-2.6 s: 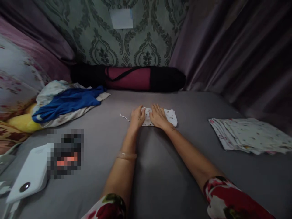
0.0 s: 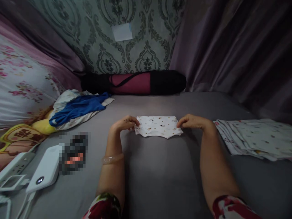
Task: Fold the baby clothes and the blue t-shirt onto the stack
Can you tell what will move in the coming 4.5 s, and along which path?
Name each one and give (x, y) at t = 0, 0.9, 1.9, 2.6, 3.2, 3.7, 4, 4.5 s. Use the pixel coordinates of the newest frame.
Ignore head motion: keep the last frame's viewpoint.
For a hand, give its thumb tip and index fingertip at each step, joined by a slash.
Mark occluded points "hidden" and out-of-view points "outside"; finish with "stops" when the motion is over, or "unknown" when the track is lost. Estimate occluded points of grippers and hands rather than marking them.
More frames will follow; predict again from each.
left hand: (134, 126)/(140, 126) (155, 124)/(153, 117) (153, 122)/(149, 116) (144, 120)/(141, 115) (131, 112)/(134, 111) (135, 114)/(136, 112) (143, 118)/(142, 114) (142, 118)/(141, 115)
right hand: (181, 126)/(177, 128) (156, 125)/(155, 117) (159, 122)/(159, 116) (170, 118)/(171, 113) (151, 123)/(150, 117) (138, 125)/(139, 117) (158, 122)/(161, 115) (168, 118)/(167, 115)

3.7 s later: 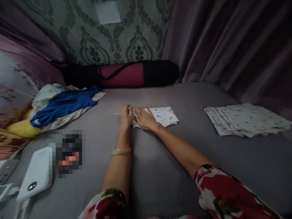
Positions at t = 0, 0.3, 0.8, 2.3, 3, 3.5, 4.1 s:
white patterned baby garment: (155, 117) (155, 118) (160, 120) (196, 122) (290, 117) (279, 117) (265, 118)
left hand: (131, 108)/(131, 106) (140, 111)/(138, 108) (139, 112)/(137, 108) (155, 105)/(154, 107) (241, 107)/(239, 107) (247, 115)/(240, 112) (244, 121)/(239, 119)
right hand: (135, 118)/(135, 111) (155, 114)/(157, 107) (164, 109)/(162, 106) (185, 112)/(184, 114) outside outside (272, 109)/(273, 109)

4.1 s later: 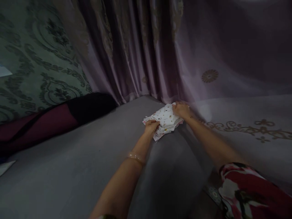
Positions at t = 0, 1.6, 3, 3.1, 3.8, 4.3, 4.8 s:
white patterned baby garment: (165, 117) hidden hidden hidden (155, 128) stops
blue Pepsi t-shirt: outside outside hidden outside outside (35, 167) (56, 175)
left hand: (162, 122)/(159, 122) (72, 174)/(75, 172) unknown
right hand: (173, 105)/(176, 104) (83, 165)/(84, 159) (61, 188)/(66, 173) (60, 189)/(66, 174) (61, 154)/(68, 143) (92, 129)/(99, 127) (94, 147)/(91, 143)

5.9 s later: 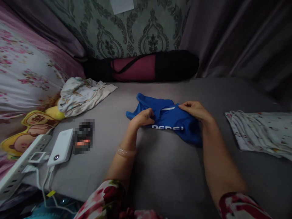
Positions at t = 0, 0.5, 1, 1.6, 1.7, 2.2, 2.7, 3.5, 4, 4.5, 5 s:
blue Pepsi t-shirt: (168, 119) (169, 121) (160, 110) (165, 116) (172, 108) (183, 70) (190, 68) (172, 100) (184, 91) (174, 80) hidden
left hand: (153, 122)/(154, 117) (146, 110)/(148, 111) (120, 85)/(125, 81) outside unknown
right hand: (178, 106)/(181, 108) (182, 107)/(182, 110) (189, 80)/(186, 80) unknown

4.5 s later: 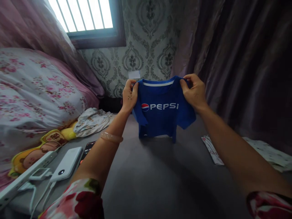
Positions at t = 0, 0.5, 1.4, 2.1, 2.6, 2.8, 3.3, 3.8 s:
blue Pepsi t-shirt: (160, 111) (164, 120) (159, 170) (157, 157) (156, 157) (156, 157) (157, 154) (160, 155)
left hand: (139, 82)/(138, 84) (113, 84)/(117, 75) (141, 128)/(141, 129) (141, 123)/(141, 123) (145, 123)/(143, 123) (145, 122)/(143, 123) (154, 122)/(154, 122) (165, 130)/(164, 126)
right hand: (182, 79)/(181, 80) (215, 79)/(211, 74) (165, 131)/(166, 131) (163, 124)/(163, 124) (160, 123)/(160, 124) (160, 122)/(160, 123) (168, 117)/(168, 125) (172, 126)/(175, 127)

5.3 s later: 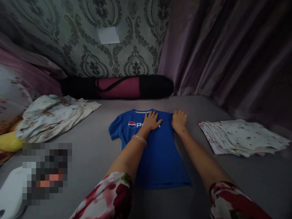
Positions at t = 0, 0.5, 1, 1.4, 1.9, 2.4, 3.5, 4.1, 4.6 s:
blue Pepsi t-shirt: (156, 148) (157, 147) (153, 147) (149, 149) (148, 148) (150, 149) (147, 149) (145, 151) (146, 146)
left hand: (162, 120)/(158, 113) (156, 118)/(155, 111) (112, 118)/(115, 118) (122, 118)/(121, 119) (117, 120)/(114, 118) (108, 118)/(108, 117) (125, 180)/(121, 174) (104, 191)/(105, 177) (101, 188)/(105, 179)
right hand: (174, 115)/(174, 112) (158, 118)/(160, 112) (142, 113)/(139, 110) (129, 116)/(127, 112) (125, 117)/(127, 112) (122, 120)/(124, 113) (183, 161)/(181, 157) (185, 177)/(178, 165) (191, 176)/(183, 164)

